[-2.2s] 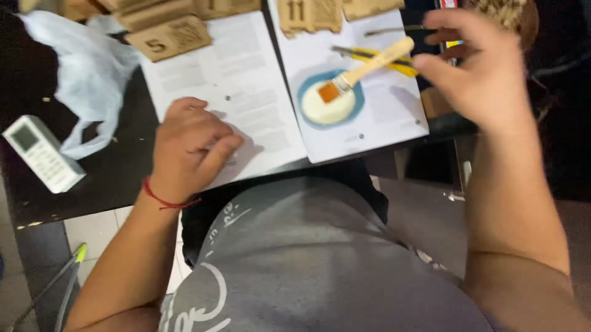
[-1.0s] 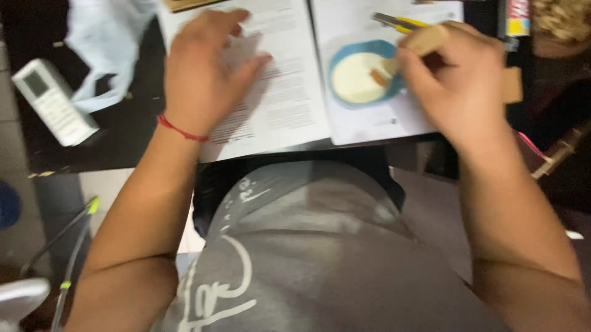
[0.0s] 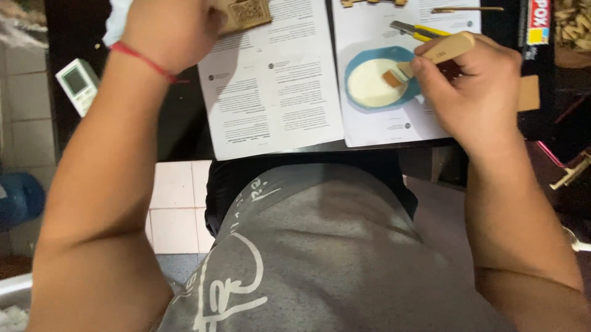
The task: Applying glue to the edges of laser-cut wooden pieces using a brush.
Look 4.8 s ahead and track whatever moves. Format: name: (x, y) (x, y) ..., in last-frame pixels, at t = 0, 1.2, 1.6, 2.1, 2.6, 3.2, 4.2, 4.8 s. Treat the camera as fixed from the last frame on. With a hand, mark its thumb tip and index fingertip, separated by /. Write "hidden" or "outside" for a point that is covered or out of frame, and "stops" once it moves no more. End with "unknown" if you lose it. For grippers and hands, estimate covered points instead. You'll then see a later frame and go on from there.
flat wooden brush with orange bristles: (428, 59) (464, 51) (466, 56) (447, 55) (472, 52) (479, 55) (466, 65) (420, 54)
wooden napkin holder marked 5 and KM 656: (235, 11) (275, 42) (275, 47) (260, 54) (280, 42) (277, 46) (278, 50) (298, 51)
left hand: (218, 23)/(200, 28) (244, 60)/(241, 42) (223, 66)/(244, 44) (230, 74)/(238, 57) (248, 84)/(244, 25) (264, 81)/(249, 30) (285, 87)/(260, 30) (294, 83)/(264, 49)
right hand: (418, 58)/(418, 61) (472, 36)/(463, 68) (465, 41)/(452, 76) (440, 44)/(432, 73) (491, 40)/(471, 50) (496, 43)/(476, 47) (468, 55)/(466, 58) (405, 58)/(422, 77)

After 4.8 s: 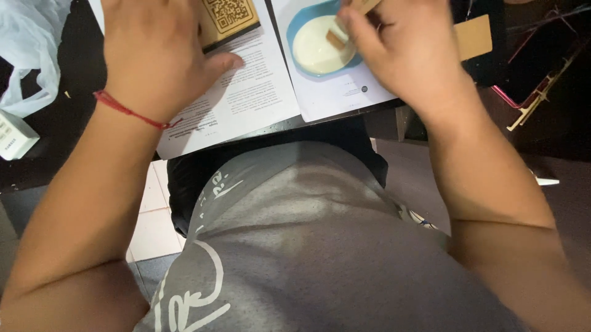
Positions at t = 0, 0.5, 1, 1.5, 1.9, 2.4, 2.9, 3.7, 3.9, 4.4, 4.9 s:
flat wooden brush with orange bristles: (365, 6) outside outside outside outside outside outside outside outside (321, 1) (301, 0)
wooden napkin holder marked 5 and KM 656: (212, 17) (179, 8) outside outside outside outside outside outside outside outside outside
left hand: (233, 58)/(186, 20) (193, 51)/outside (210, 24)/outside (205, 17)/outside (214, 27)/outside (221, 37)/outside (218, 40)/outside (199, 46)/outside (197, 45)/outside (194, 48)/outside (191, 46)/outside
right hand: (349, 12)/(371, 33) outside/(400, 4) outside outside outside outside/(385, 0) outside outside outside (293, 16)/outside (268, 21)/outside

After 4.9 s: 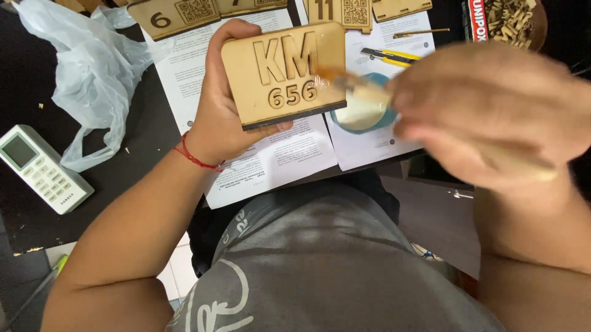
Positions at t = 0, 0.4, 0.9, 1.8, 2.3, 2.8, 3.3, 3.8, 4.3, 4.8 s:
flat wooden brush with orange bristles: (425, 114) (410, 111) (390, 110) (344, 121) (327, 145) (313, 155) (403, 91) (387, 128) (430, 79) (361, 152)
left hand: (292, 126)/(253, 29) (293, 129)/(255, 35) (302, 124)/(261, 40) (305, 124)/(262, 42) (301, 125)/(258, 42) (303, 118)/(263, 40) (291, 131)/(258, 34) (298, 118)/(250, 34) (303, 101)/(241, 51) (301, 101)/(247, 59)
right hand: (395, 124)/(400, 107) (399, 113)/(395, 102) (375, 130)/(375, 109) (339, 138)/(339, 126) (314, 157)/(315, 145) (298, 163)/(300, 152) (387, 103)/(386, 83) (364, 126)/(368, 118) (440, 63)/(457, 57) (358, 132)/(363, 132)

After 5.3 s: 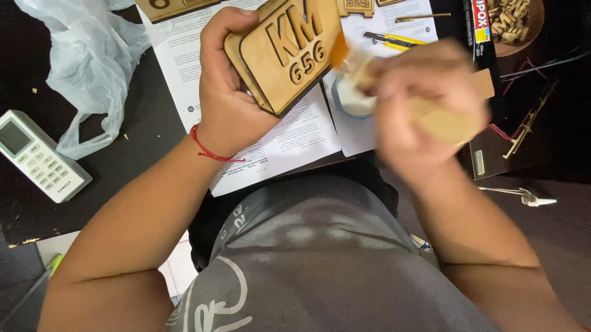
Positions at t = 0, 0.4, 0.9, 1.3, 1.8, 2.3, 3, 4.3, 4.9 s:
flat wooden brush with orange bristles: (399, 89) (422, 108) (397, 76) (399, 82) (382, 88) (380, 94) (390, 105) (429, 63) (400, 82)
wooden napkin holder marked 5 and KM 656: (286, 52) (290, 53) (289, 49) (291, 52) (295, 50) (301, 56) (297, 55) stops
left hand: (313, 83)/(251, 19) (315, 87)/(256, 18) (316, 91)/(262, 16) (315, 93)/(265, 17) (316, 91)/(268, 16) (319, 97)/(276, 19) (313, 99)/(268, 14) (314, 100)/(267, 17) (315, 93)/(267, 20)
right hand: (383, 78)/(383, 85) (417, 103)/(410, 91) (382, 80)/(386, 68) (377, 76)/(379, 68) (370, 98)/(367, 93) (378, 106)/(347, 106) (380, 115)/(370, 114) (419, 42)/(408, 55) (386, 61)/(384, 64)

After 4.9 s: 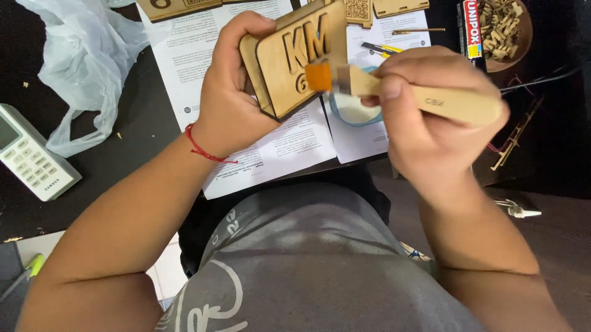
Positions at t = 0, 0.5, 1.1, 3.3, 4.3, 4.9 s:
flat wooden brush with orange bristles: (400, 92) (391, 92) (363, 120) (411, 41) (462, 58) (406, 149)
wooden napkin holder marked 5 and KM 656: (295, 59) (302, 65) (310, 74) (325, 93) (321, 88) (321, 84)
left hand: (314, 99)/(270, 25) (315, 102)/(282, 31) (319, 116)/(291, 32) (323, 134)/(310, 53) (326, 133)/(304, 45) (326, 127)/(303, 41)
right hand: (387, 71)/(385, 74) (374, 93)/(377, 89) (344, 134)/(347, 113) (425, 11)/(404, 67) (426, 33)/(403, 69) (385, 150)/(383, 135)

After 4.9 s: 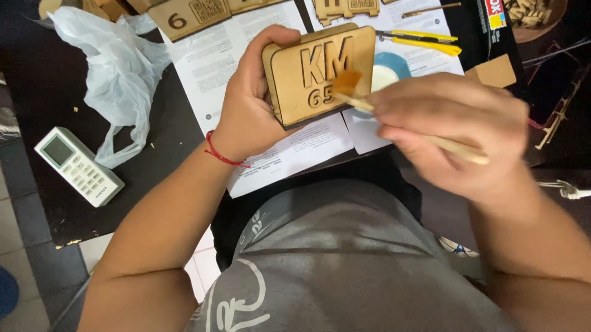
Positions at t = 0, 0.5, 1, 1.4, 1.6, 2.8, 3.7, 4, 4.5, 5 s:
flat wooden brush with orange bristles: (406, 126) (343, 141) (363, 97) (363, 85) (421, 83) (385, 73) (416, 119) (352, 122) (377, 128) (443, 78)
wooden napkin holder marked 5 and KM 656: (319, 75) (318, 72) (320, 71) (315, 67) (311, 63) (308, 60) (309, 63) (304, 59) (307, 60) (300, 61)
left hand: (330, 117)/(296, 36) (323, 114)/(294, 35) (333, 112)/(298, 35) (325, 113)/(289, 28) (321, 112)/(278, 24) (320, 101)/(271, 26) (322, 101)/(274, 28) (322, 120)/(268, 29) (327, 108)/(271, 26) (323, 98)/(268, 32)
right hand: (384, 130)/(381, 115) (325, 155)/(327, 149) (341, 100)/(336, 91) (345, 86)/(336, 84) (409, 76)/(401, 65) (374, 56)/(374, 61) (409, 114)/(412, 98) (334, 116)/(331, 112) (374, 133)/(368, 121) (436, 66)/(438, 63)

